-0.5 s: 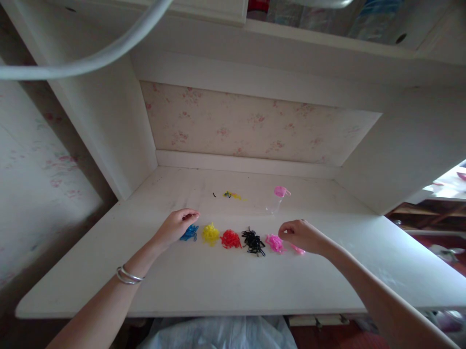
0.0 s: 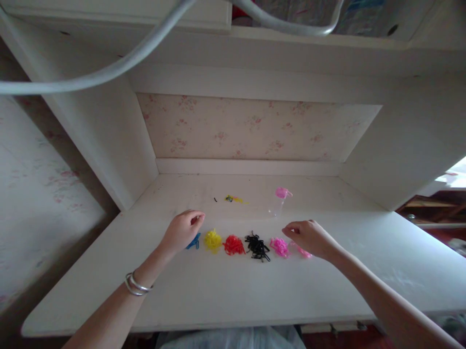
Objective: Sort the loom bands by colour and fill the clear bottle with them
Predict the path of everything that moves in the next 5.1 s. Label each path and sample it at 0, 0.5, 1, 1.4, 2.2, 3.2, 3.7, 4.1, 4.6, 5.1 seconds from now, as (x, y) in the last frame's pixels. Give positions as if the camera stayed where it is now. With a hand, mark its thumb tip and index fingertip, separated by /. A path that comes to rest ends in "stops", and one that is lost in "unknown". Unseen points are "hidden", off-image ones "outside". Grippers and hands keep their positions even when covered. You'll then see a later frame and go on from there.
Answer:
yellow loom band: hidden hidden hidden (236, 201) (213, 236) hidden hidden hidden hidden hidden
yellow loom band: hidden hidden hidden hidden (234, 213) (218, 226) hidden hidden hidden hidden
left hand: (204, 217)/(206, 218) (245, 205)/(242, 206) (241, 203)/(240, 203) (236, 203)/(235, 205) (210, 237)/(212, 242) (200, 228)/(204, 228) (200, 228)/(204, 230) (209, 219)/(212, 221) (227, 199)/(226, 199) (221, 198)/(222, 199)
right hand: (287, 229)/(285, 236) (288, 270)/(285, 275) (289, 265)/(285, 269) (290, 265)/(285, 267) (256, 226)/(255, 232) (223, 224)/(221, 229) (222, 231)/(220, 234) (273, 264)/(268, 262) (284, 272)/(278, 270) (285, 272)/(278, 271)

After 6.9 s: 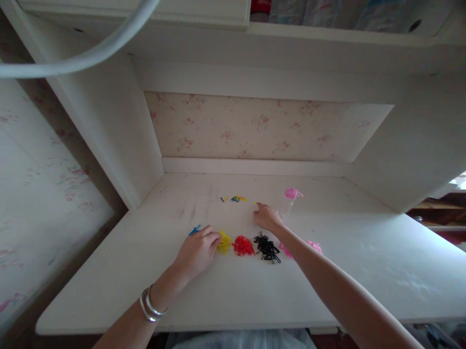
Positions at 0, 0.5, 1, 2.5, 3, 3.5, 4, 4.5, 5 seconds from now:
black loom band: (222, 200) (222, 200) (222, 200) (222, 200) (222, 199) (267, 232) hidden hidden hidden
left hand: (219, 239)/(222, 242) (212, 227)/(214, 227) (211, 224)/(213, 225) (223, 200)/(225, 194) (222, 198)/(221, 201) (266, 230)/(266, 232) (265, 230)/(262, 235) (211, 212)/(211, 214) (197, 214)/(198, 215)
right hand: (257, 211)/(256, 205) (259, 208)/(256, 207) (238, 219)/(236, 222) (297, 279)/(290, 281) (293, 280)/(286, 282) (291, 279)/(284, 282) (293, 280)/(286, 282) (280, 243)/(274, 246) (243, 205)/(241, 202)

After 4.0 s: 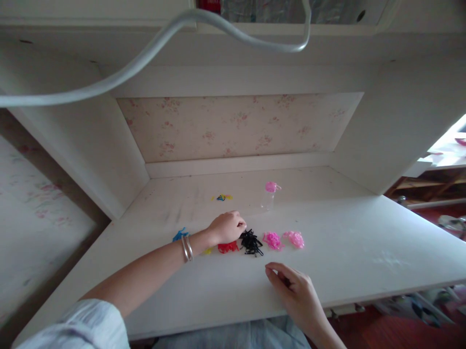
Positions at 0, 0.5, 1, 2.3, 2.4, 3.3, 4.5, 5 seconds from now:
left hand: (245, 225)/(244, 230) (191, 214)/(193, 216) (180, 217)/(182, 218) (183, 220)/(185, 224) (183, 220)/(185, 223) (184, 217)/(186, 219) (218, 198)/(218, 199) (215, 196)/(214, 198)
right hand: (269, 270)/(265, 273) (254, 236)/(251, 240) (227, 203)/(226, 200) (244, 217)/(241, 222) (248, 223)/(245, 227) (257, 226)/(253, 230) (282, 263)/(276, 264) (280, 264)/(275, 264)

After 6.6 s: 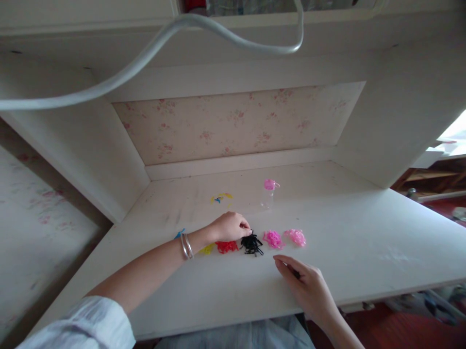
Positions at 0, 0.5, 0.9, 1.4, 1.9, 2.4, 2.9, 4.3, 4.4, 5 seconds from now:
left hand: (251, 232)/(250, 233) (210, 212)/(212, 212) (176, 219)/(179, 219) (177, 222)/(181, 222) (179, 223)/(184, 224) (181, 223)/(185, 225) (180, 223)/(184, 225) (191, 221)/(194, 222) (197, 219)/(200, 220) (229, 206)/(228, 207)
right hand: (279, 263)/(274, 264) (275, 265)/(270, 267) (234, 218)/(233, 222) (218, 198)/(218, 198) (222, 197)/(221, 198) (222, 199)/(221, 199) (221, 198)/(221, 200) (255, 235)/(259, 248) (256, 234)/(258, 247) (272, 267)/(265, 266)

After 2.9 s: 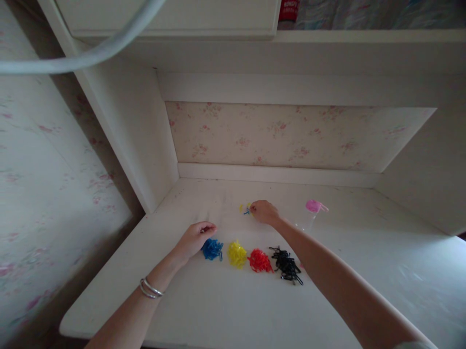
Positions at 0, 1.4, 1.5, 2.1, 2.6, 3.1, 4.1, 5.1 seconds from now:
yellow loom band: hidden (263, 216) (263, 216) (263, 218) (259, 222) (240, 248) hidden hidden
left hand: (218, 228)/(219, 231) (231, 229)/(230, 230) (237, 229)/(236, 229) (263, 219)/(261, 220) (255, 223)/(253, 224) (236, 250)/(236, 254) (220, 233)/(222, 235) (236, 223)/(236, 225)
right hand: (253, 208)/(252, 210) (303, 261)/(305, 277) (305, 261)/(304, 275) (331, 307)/(316, 302) (329, 302)/(318, 296) (290, 231)/(284, 235) (248, 229)/(244, 232) (305, 290)/(293, 288)

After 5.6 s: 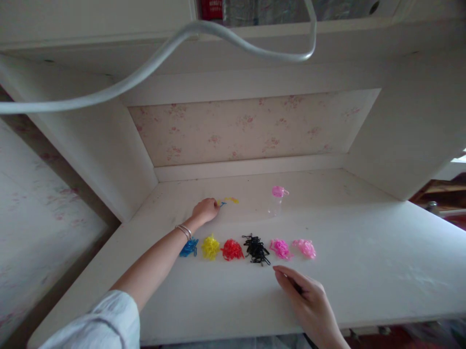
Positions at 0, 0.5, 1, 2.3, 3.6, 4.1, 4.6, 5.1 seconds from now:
yellow loom band: (218, 204) (213, 205) (204, 241) hidden hidden hidden hidden hidden
yellow loom band: hidden (219, 201) (219, 201) hidden (206, 230) (208, 242) hidden hidden
blue loom band: (224, 204) (224, 204) (224, 204) (224, 204) (224, 204) (224, 204) (226, 211) (186, 234)
left hand: (218, 206)/(216, 208) (210, 207)/(211, 207) (204, 241)/(205, 245) (191, 231)/(195, 233) (197, 232)/(202, 238) (202, 244)/(205, 248) (189, 235)/(192, 233) (175, 224)/(177, 224)
right hand: (279, 276)/(273, 273) (277, 277)/(272, 275) (255, 259)/(251, 259) (220, 200)/(220, 204) (201, 227)/(201, 233) (229, 218)/(228, 222) (229, 211)/(230, 213) (195, 231)/(195, 235)

